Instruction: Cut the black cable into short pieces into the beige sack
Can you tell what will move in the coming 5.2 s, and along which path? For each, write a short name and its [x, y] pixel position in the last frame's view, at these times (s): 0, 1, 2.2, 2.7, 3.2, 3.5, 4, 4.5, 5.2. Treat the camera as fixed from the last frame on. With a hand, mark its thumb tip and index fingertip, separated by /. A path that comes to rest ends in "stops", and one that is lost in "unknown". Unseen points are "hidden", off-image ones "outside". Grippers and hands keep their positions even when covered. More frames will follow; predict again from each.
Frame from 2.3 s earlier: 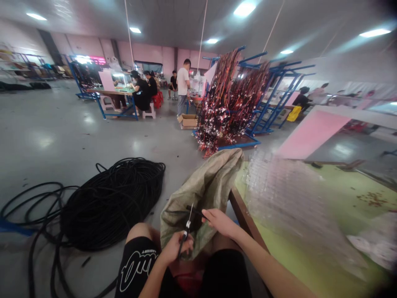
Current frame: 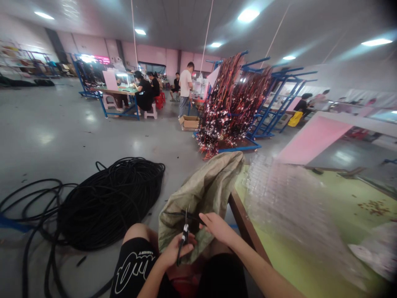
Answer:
left hand: [193, 244]/[193, 241] [190, 243]/[190, 231] unknown

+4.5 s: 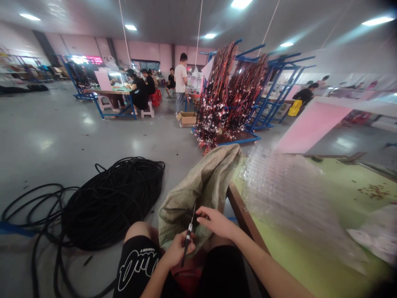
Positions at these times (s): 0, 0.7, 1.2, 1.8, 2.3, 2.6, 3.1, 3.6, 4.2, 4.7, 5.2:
black-handled scissors: [189, 230] [189, 231] [182, 224] [185, 229] [187, 227] [188, 228] [189, 227] [186, 225] [190, 230] [182, 222] [187, 226]
left hand: [195, 245]/[195, 240] [196, 246]/[195, 242] [188, 234]/[191, 243] [193, 241]/[194, 242] [195, 238]/[198, 241] [193, 237]/[194, 245] [195, 238]/[196, 247] [194, 236]/[194, 246] [197, 245]/[197, 238] [189, 231]/[191, 240] [193, 237]/[193, 247]
right hand: [198, 219]/[195, 218] [196, 222]/[201, 225] [202, 211]/[205, 222] [199, 210]/[202, 222] [200, 214]/[202, 215] [201, 212]/[204, 224] [201, 211]/[205, 221] [201, 209]/[204, 224] [197, 217]/[197, 215] [201, 215]/[202, 215] [202, 215]/[205, 220]

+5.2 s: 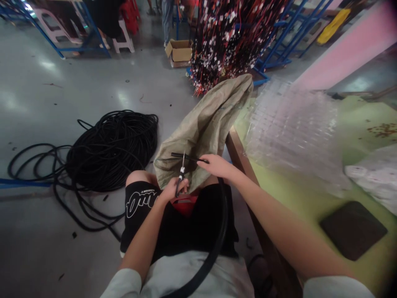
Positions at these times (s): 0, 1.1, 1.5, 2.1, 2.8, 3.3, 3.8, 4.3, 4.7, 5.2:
left hand: [188, 181]/[188, 187] [192, 184]/[194, 182] [188, 180]/[189, 190] [188, 181]/[188, 189] [191, 186]/[191, 183] [182, 174]/[184, 182] [185, 181]/[187, 179] [189, 181]/[190, 185] [191, 181]/[190, 189] [187, 179]/[191, 175]
right hand: [197, 162]/[199, 166] [194, 160]/[195, 171] [195, 159]/[199, 167] [193, 161]/[196, 164] [191, 158]/[191, 165] [196, 159]/[193, 156] [195, 162]/[191, 161] [193, 158]/[194, 164] [195, 159]/[197, 169] [191, 158]/[196, 159]

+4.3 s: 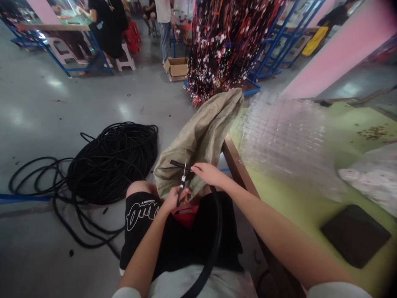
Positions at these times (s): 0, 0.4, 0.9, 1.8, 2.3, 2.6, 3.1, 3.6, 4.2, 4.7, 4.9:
black-handled scissors: [183, 180] [184, 181] [176, 185] [167, 186] [168, 186] [166, 197] [188, 167] [195, 174] [193, 181] [190, 180] [193, 178]
long black cable: [192, 169] [197, 170] [195, 171] [177, 204] [173, 184] [166, 188] [150, 196] [164, 174] [178, 179] stops
left hand: [189, 190]/[190, 194] [191, 190]/[190, 198] [186, 188]/[191, 184] [178, 187]/[178, 191] [172, 202]/[170, 194] unknown
right hand: [192, 167]/[193, 172] [194, 167]/[196, 177] [189, 167]/[195, 167] [171, 193]/[173, 195] [161, 203]/[167, 205] [160, 205]/[162, 209] [191, 182]/[186, 166] [198, 187]/[197, 176] [193, 189]/[196, 186] [188, 189]/[195, 191] [189, 185]/[198, 189]

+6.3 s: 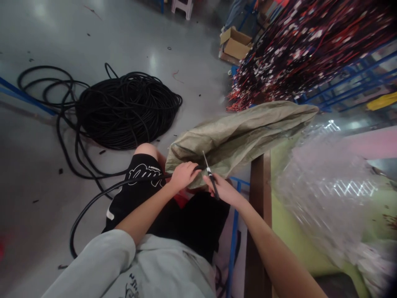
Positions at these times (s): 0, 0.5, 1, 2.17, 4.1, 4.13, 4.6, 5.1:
long black cable: [197, 168] [191, 167] [194, 168] [189, 163] [195, 167] [195, 167] [191, 166] [187, 161]
left hand: [198, 170]/[198, 166] [198, 168]/[194, 164] [197, 170]/[195, 169] [193, 165]/[190, 164] [198, 169]/[197, 165] [197, 169]/[197, 165] [194, 163]/[194, 172] [191, 163]/[192, 159]

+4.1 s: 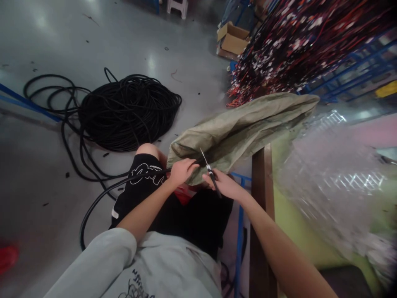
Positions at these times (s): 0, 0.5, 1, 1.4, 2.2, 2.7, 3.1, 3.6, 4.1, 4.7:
long black cable: [195, 164] [192, 164] [187, 159] [194, 165] [196, 163] [191, 165] [193, 164] [196, 165] [191, 163] [192, 162]
left hand: [198, 166]/[197, 163] [194, 160]/[195, 170] [191, 161]/[192, 157] [196, 165]/[195, 165] [197, 166]/[197, 162] [194, 164]/[193, 162] [197, 165]/[193, 165] [199, 167]/[196, 166] [195, 165]/[196, 162] [195, 164]/[192, 162]

